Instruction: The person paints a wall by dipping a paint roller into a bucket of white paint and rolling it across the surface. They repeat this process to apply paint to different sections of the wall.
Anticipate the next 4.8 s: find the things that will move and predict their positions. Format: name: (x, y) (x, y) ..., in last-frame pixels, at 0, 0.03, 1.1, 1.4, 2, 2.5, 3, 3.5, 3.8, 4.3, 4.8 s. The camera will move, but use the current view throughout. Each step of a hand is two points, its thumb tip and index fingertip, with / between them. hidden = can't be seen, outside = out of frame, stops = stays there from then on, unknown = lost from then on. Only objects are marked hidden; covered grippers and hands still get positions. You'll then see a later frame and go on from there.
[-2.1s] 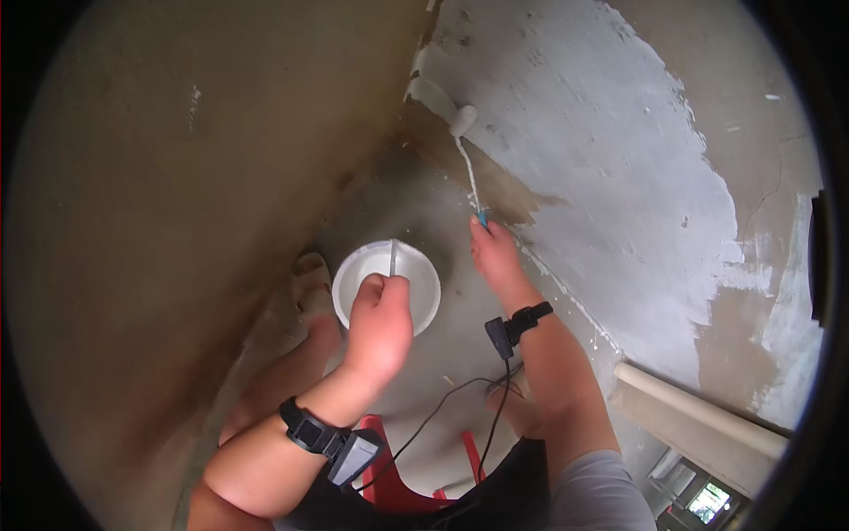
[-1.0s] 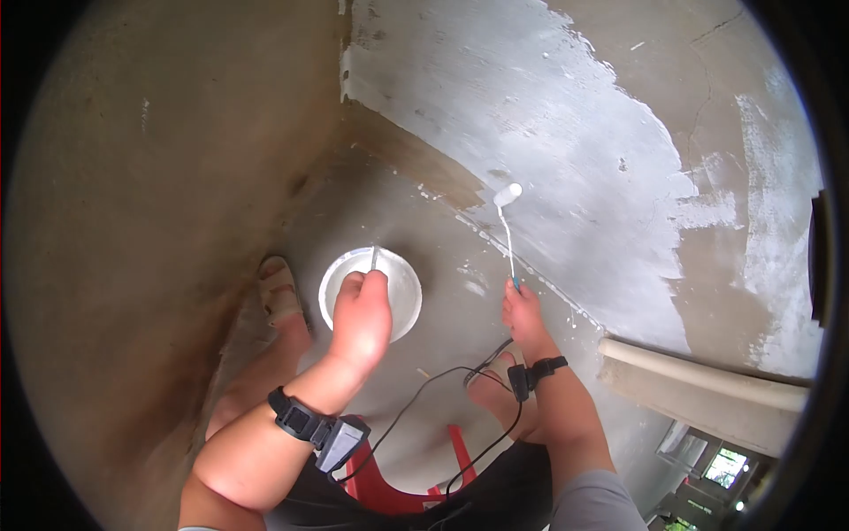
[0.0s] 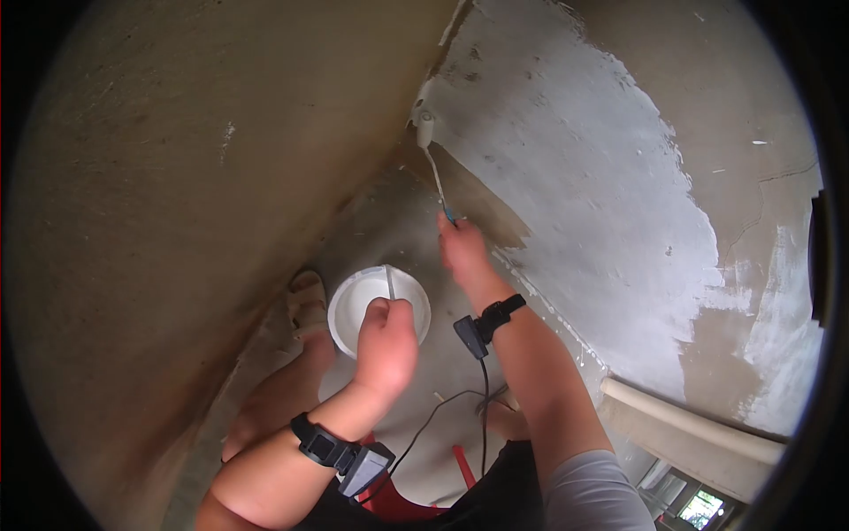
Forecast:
white paint bucket: (379, 309) (378, 309) (407, 333) (407, 318) (366, 296) (386, 295) (393, 322) (382, 313) (382, 309) (402, 319) (424, 314)
small paint roller with blue handle: (435, 173) (432, 170) (552, 287) (516, 245) (439, 157) (471, 168) (559, 266) (548, 294) (474, 327) (461, 357) (428, 371)
left hand: (401, 304)/(406, 314) (400, 304)/(405, 314) (419, 317)/(424, 329) (417, 309)/(419, 316) (394, 287)/(400, 303) (396, 286)/(403, 303) (412, 304)/(416, 312) (413, 298)/(409, 299) (397, 279)/(400, 280) (400, 290)/(402, 296) (406, 302)/(412, 311)
right hand: (441, 213)/(441, 235) (439, 211)/(439, 232) (541, 332)/(537, 349) (511, 295)/(510, 312) (448, 200)/(450, 222) (475, 219)/(478, 241) (548, 314)/(542, 331) (532, 354)/(523, 370) (471, 376)/(459, 388) (456, 388)/(441, 404) (419, 412)/(411, 423)

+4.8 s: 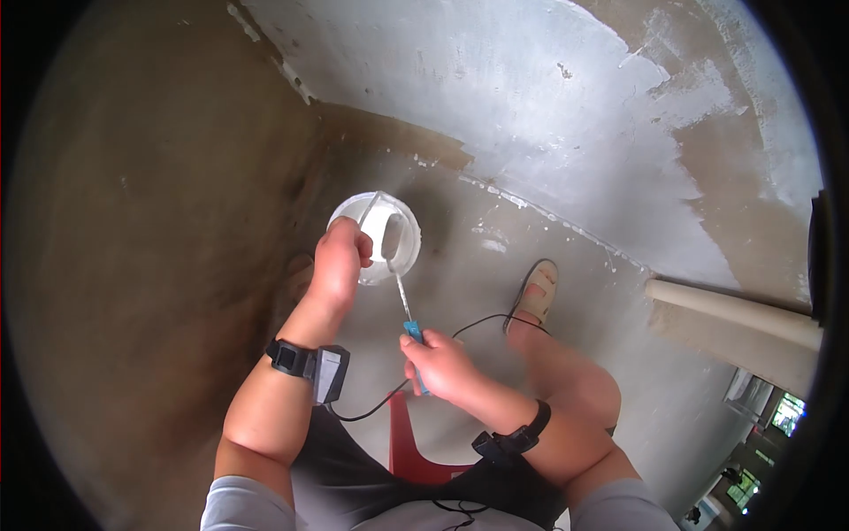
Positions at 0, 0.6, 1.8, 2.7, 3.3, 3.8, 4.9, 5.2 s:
white paint bucket: (374, 238) (401, 254) (404, 257) (336, 249) (329, 228) (347, 212) (366, 234) (376, 238)
small paint roller with blue handle: (403, 295) (419, 308) (423, 307) (410, 245) (474, 177) (465, 186) (494, 178) (485, 184)
left hand: (351, 230)/(363, 238) (379, 251)/(384, 257) (383, 247)/(389, 257) (325, 231)/(336, 242) (325, 211)/(335, 221) (343, 205)/(352, 217) (363, 225)/(371, 233) (376, 227)/(383, 236)
right hand: (403, 337)/(405, 354) (421, 317)/(414, 338) (430, 323)/(423, 346) (450, 297)/(454, 310) (479, 204)/(484, 211) (464, 204)/(467, 206) (492, 213)/(496, 218) (480, 208)/(484, 212)

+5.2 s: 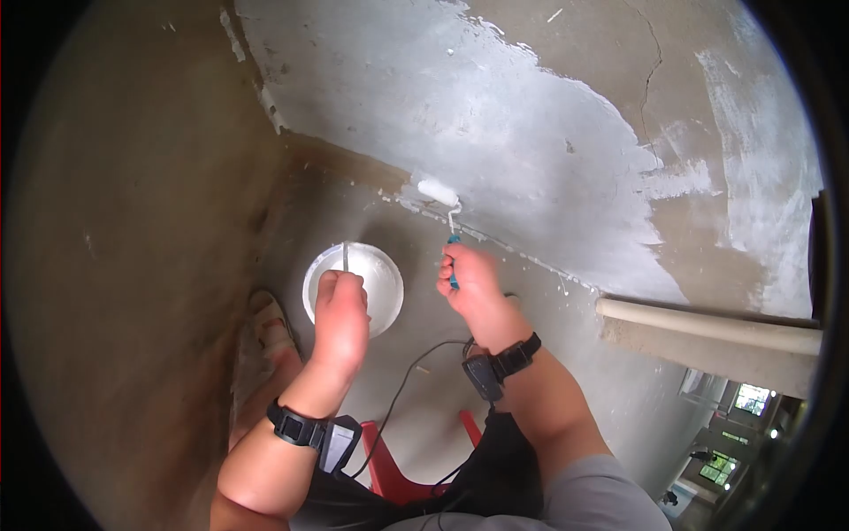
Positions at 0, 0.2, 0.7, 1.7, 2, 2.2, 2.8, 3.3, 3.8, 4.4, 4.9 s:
white paint bucket: (353, 288) (345, 280) (304, 270) (350, 306) (352, 289) (353, 267) (351, 293) (355, 305) (353, 271) (353, 282) (323, 312)
small paint roller with blue handle: (451, 223) (440, 221) (429, 219) (489, 239) (460, 230) (451, 228) (471, 233) (492, 242) (458, 228) (484, 232) (485, 249)
left hand: (353, 277)/(358, 285) (344, 272)/(349, 280) (311, 277)/(317, 283) (358, 288)/(363, 294) (362, 280)/(365, 287) (362, 273)/(365, 280) (364, 283)/(367, 291) (365, 302)/(370, 305) (378, 276)/(380, 284) (373, 277)/(376, 282) (338, 300)/(340, 305)
right hand: (445, 247)/(449, 251) (436, 240)/(441, 244) (430, 235)/(432, 237) (492, 266)/(489, 268) (460, 243)/(463, 245) (449, 240)/(452, 242) (477, 248)/(478, 251) (502, 267)/(498, 270) (459, 238)/(461, 242) (498, 246)/(495, 250) (499, 288)/(489, 289)

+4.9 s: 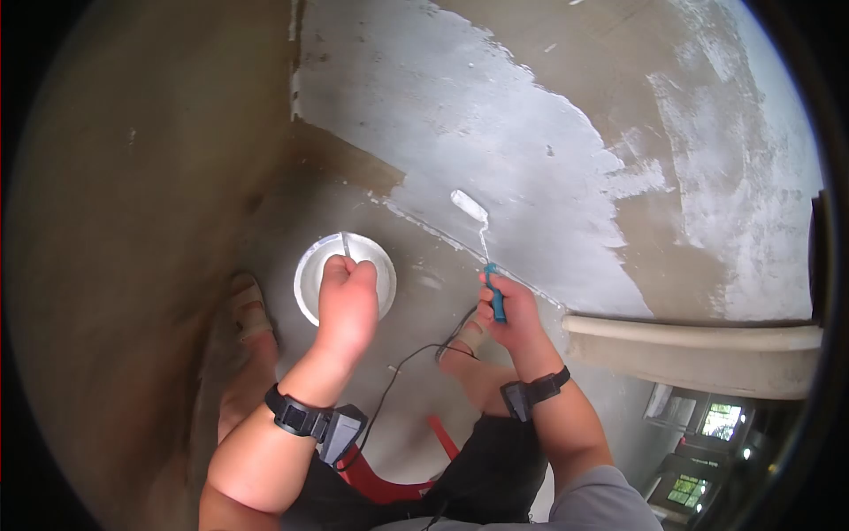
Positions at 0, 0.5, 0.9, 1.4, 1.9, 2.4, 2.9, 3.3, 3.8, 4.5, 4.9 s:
white paint bucket: (345, 280) (331, 250) (329, 215) (321, 229) (351, 243) (368, 260) (405, 257) (408, 260) (382, 253) (360, 250) (349, 255)
small paint roller with blue handle: (483, 242) (420, 201) (390, 201) (402, 196) (453, 222) (402, 295) (414, 300) (406, 285) (393, 279) stops
left hand: (363, 268)/(361, 275) (350, 243)/(353, 248) (348, 222)/(339, 230) (341, 224)/(336, 233) (332, 220)/(349, 240) (340, 241)/(351, 255) (384, 244)/(392, 268) (393, 249)/(397, 271) (363, 239)/(367, 260) (338, 229)/(342, 248) (333, 231)/(340, 249)
right hand: (495, 276)/(485, 278) (421, 221)/(419, 224) (395, 209)/(396, 211) (410, 199)/(412, 201) (464, 256)/(456, 261) (434, 341)/(440, 339) (424, 330)/(424, 339) (412, 317)/(411, 326) (407, 324)/(410, 334) (428, 335)/(432, 325) (430, 334)/(434, 319)

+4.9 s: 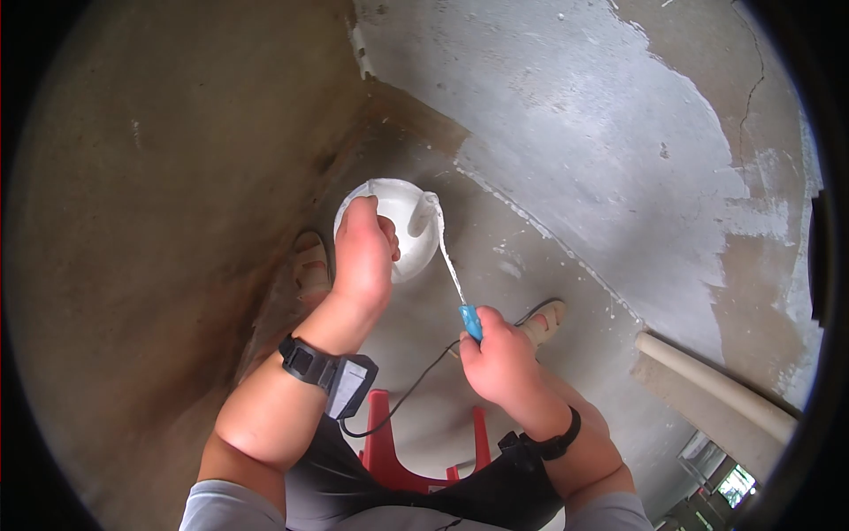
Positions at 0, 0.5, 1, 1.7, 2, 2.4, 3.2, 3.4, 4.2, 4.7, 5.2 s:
white paint bucket: (386, 231) (388, 233) (391, 229) (373, 241) (383, 221) (371, 208) (351, 182) (354, 184) (395, 242) (342, 216) (353, 219)
small paint roller with blue handle: (447, 260) (442, 267) (448, 257) (475, 205) (478, 195) (472, 193) (398, 148) (417, 155) (487, 201) (398, 139) (441, 160)
left hand: (372, 201)/(375, 223) (370, 201)/(374, 222) (376, 206)/(378, 232) (383, 219)/(390, 236) (383, 223)/(389, 238) (373, 215)/(377, 229) (338, 193)/(344, 211) (347, 195)/(352, 213) (389, 245)/(393, 261) (348, 239)/(345, 249) (342, 231)/(348, 246)
right hand: (468, 335)/(480, 318) (466, 342)/(477, 321) (464, 329)/(474, 314) (491, 263)/(497, 250) (485, 242)/(492, 234) (476, 236)/(481, 230) (407, 185)/(410, 182) (430, 194)/(433, 190) (487, 247)/(494, 243) (408, 182)/(416, 176) (450, 207)/(458, 201)

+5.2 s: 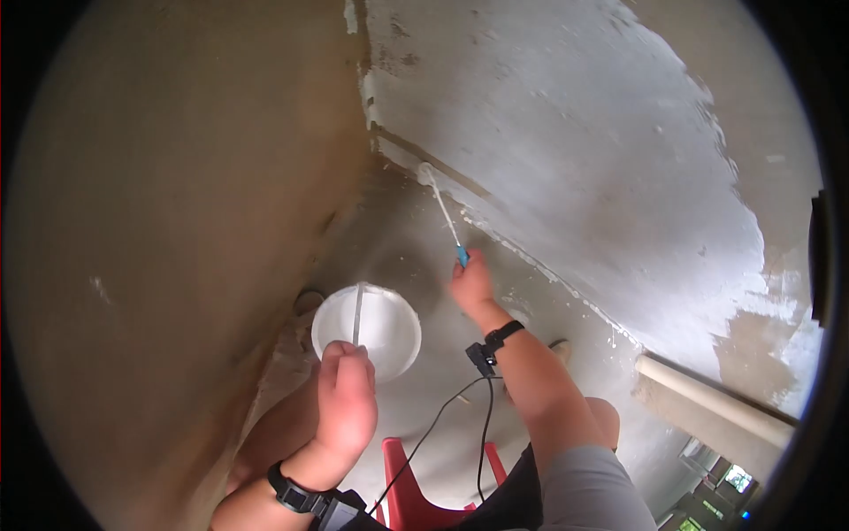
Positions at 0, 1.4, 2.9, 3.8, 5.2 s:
white paint bucket: (366, 335) (343, 309) (369, 369) (384, 366) (347, 342)
small paint roller with blue handle: (444, 210) (393, 180) (441, 208) (481, 235) (408, 174)
left hand: (355, 351)/(364, 366) (330, 328)/(338, 347) (370, 374)/(378, 394) (379, 371)/(385, 386) (363, 355)/(368, 368)
right hand: (456, 263)/(465, 255) (397, 229)/(407, 239) (442, 261)/(447, 272) (479, 284)/(482, 295) (418, 228)/(428, 240)

